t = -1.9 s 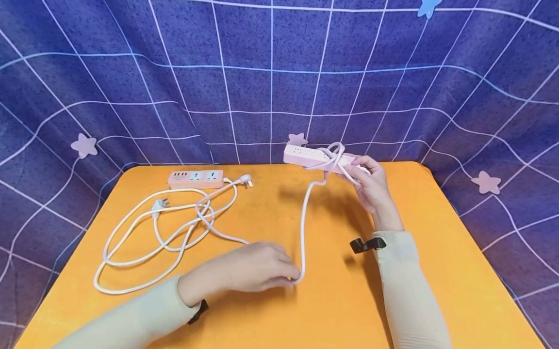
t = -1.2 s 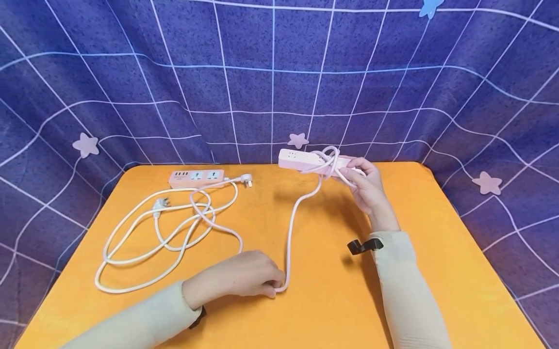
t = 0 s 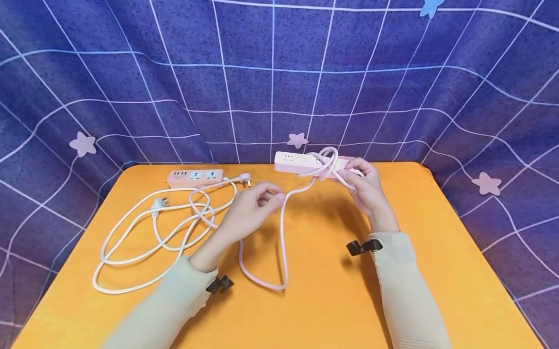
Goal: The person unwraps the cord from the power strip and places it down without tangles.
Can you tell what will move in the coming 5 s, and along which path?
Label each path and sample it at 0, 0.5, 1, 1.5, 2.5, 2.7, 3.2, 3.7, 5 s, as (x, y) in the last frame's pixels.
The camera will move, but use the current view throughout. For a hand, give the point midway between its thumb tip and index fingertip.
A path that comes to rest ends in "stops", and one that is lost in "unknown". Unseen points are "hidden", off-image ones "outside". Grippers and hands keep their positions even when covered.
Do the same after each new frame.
pink power strip with pink cord: (313, 165) (312, 166) (313, 166) (311, 168) (310, 169) (310, 170) (308, 174) (308, 176) (312, 169)
left hand: (279, 196) (283, 197) (284, 202) (278, 203) (272, 192) (271, 188) (265, 175) (262, 158) (263, 202)

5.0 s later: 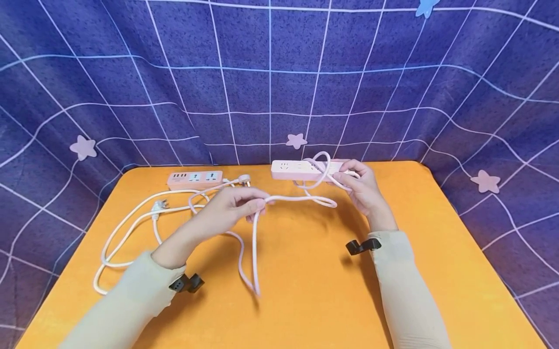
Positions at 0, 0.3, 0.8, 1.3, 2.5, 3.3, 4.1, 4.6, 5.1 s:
left hand: (261, 202) (260, 223) (261, 249) (271, 267) (285, 237) (302, 239) (297, 232) (284, 210) (267, 185)

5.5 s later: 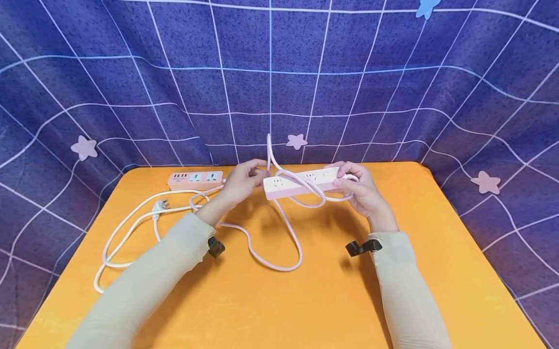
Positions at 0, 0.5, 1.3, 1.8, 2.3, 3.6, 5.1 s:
pink power strip with pink cord: (305, 181) (305, 181) (314, 166) (314, 165) (313, 166) (310, 168) (307, 170)
left hand: (264, 169) (262, 147) (257, 169) (246, 207) (240, 246) (263, 232) (305, 237)
right hand: (332, 181) (331, 180) (336, 171) (336, 170) (334, 171) stops

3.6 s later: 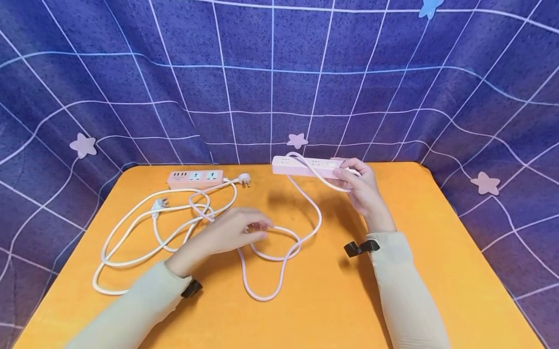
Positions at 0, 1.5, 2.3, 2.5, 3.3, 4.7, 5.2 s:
pink power strip with pink cord: (311, 168) (308, 169) (309, 169) (309, 170) (313, 173) (324, 162) (321, 170)
left hand: (264, 231) (305, 237) (303, 240) (300, 235) (284, 199) (260, 207) (259, 226)
right hand: (333, 171) (332, 172) (335, 172) (335, 173) (342, 174) (346, 168) (340, 172)

